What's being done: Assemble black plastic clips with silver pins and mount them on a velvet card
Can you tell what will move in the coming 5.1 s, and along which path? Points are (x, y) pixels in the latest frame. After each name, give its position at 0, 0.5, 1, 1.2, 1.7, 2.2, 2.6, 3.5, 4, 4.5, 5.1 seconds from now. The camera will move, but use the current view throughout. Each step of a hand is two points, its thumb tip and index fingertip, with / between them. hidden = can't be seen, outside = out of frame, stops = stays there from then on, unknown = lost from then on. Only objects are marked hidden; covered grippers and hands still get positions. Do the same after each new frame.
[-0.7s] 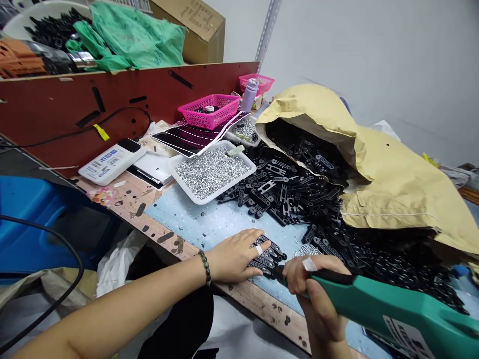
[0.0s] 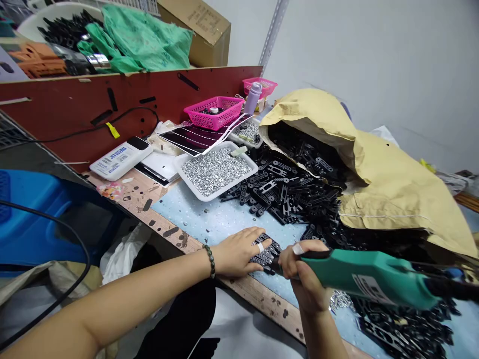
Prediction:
green electric screwdriver: (365, 276) hidden hidden hidden outside stops
white backing sheet: (251, 329) (251, 329) (243, 353) outside outside outside outside (249, 338) stops
bunch of black plastic clips: (266, 254) (265, 253) (265, 253) (265, 253) (265, 253) (265, 253) (265, 253) (265, 253) (265, 253) (260, 247) (260, 256)
patch of black velvet strips: (205, 349) (205, 349) (205, 349) outside outside outside (243, 352) (218, 296) (226, 304) (226, 280) (224, 291)
left hand: (263, 270)/(274, 242) (264, 284)/(271, 238) (223, 333)/(217, 333) outside/(239, 355) outside outside/(253, 343) (199, 331)/(206, 326) (232, 287)/(251, 276) (238, 281)/(256, 272) (243, 268)/(256, 262) (236, 270)/(256, 259)

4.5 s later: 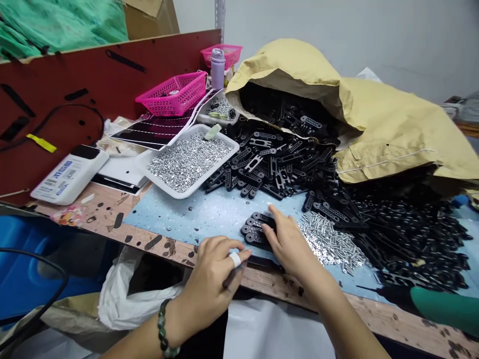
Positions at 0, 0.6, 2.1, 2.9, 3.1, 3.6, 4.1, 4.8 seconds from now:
bunch of black plastic clips: (259, 233) (260, 243) (256, 246) (264, 237) (259, 245) (257, 247) (261, 247) (265, 248)
patch of black velvet strips: (234, 274) (234, 284) (230, 279) (233, 276) (234, 275) (235, 273) (237, 269) (240, 265)
left hand: (240, 264)/(254, 253) (234, 267)/(254, 249) (234, 260)/(247, 246) (233, 252)/(254, 231) (233, 253)/(252, 233) (240, 257)/(256, 236) (238, 255)/(258, 242) (247, 247)/(264, 229)
right hand: (267, 229)/(268, 211) (272, 243)/(268, 247) (263, 236)/(260, 237) (257, 253)/(247, 249) (270, 232)/(267, 232) (262, 227)/(262, 231) (263, 234)/(266, 223) (268, 219)/(267, 223)

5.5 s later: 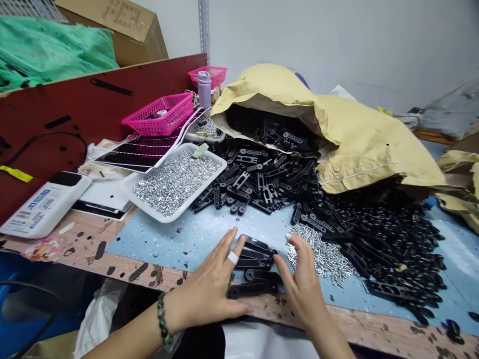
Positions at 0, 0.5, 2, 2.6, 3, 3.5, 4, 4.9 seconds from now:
bunch of black plastic clips: (254, 266) (249, 267) (252, 268) (254, 272) (251, 262) (249, 260) (251, 259) (244, 258)
left hand: (246, 298)/(246, 236) (244, 284)/(253, 234) (237, 255)/(238, 226) (247, 284)/(244, 237) (243, 311)/(259, 285) (248, 319)/(259, 290) (250, 336)/(259, 293) (233, 305)/(243, 277)
right hand: (273, 252)/(280, 233) (250, 277)/(243, 254) (265, 230)/(262, 244) (283, 269)/(277, 259) (271, 274)/(270, 276) (265, 271)/(264, 276) (254, 325)/(242, 321) (251, 262)/(257, 256)

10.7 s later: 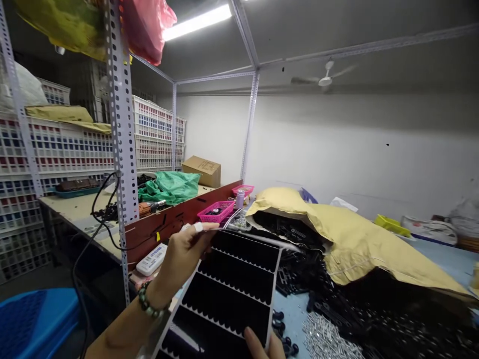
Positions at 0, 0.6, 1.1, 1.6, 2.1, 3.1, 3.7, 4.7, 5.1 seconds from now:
full sheet of black velvet strips: (228, 297) (233, 302) outside outside outside outside outside outside outside
left hand: (214, 231)/(214, 232) (199, 231)/(205, 225) unknown

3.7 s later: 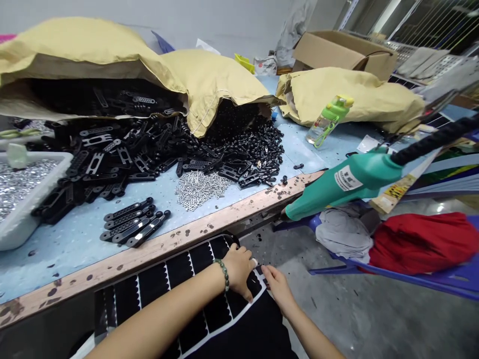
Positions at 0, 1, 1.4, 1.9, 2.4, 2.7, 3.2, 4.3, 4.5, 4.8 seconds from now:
full sheet of black velvet strips: (180, 294) (172, 288) (130, 327) stops
black velvet strips: hidden (285, 255) (253, 263) (164, 283) (165, 292) (162, 318) (160, 277) (110, 260) (105, 266) (66, 288)
left hand: (255, 303)/(258, 264) (258, 300)/(256, 274) (234, 251)/(253, 264) (171, 284)/(190, 273) (153, 284)/(179, 253) (162, 291)/(172, 263) (155, 291)/(162, 292) (138, 259)/(144, 247) (130, 266)/(143, 253) (93, 282)/(107, 267)
right hand: (261, 266)/(259, 276) (291, 247)/(288, 254) (246, 281)/(237, 269) (173, 267)/(167, 244) (160, 272)/(170, 255) (167, 258)/(183, 249) (171, 259)/(188, 247) (269, 241)/(264, 234) (191, 261)/(179, 252) (133, 264)/(113, 273)

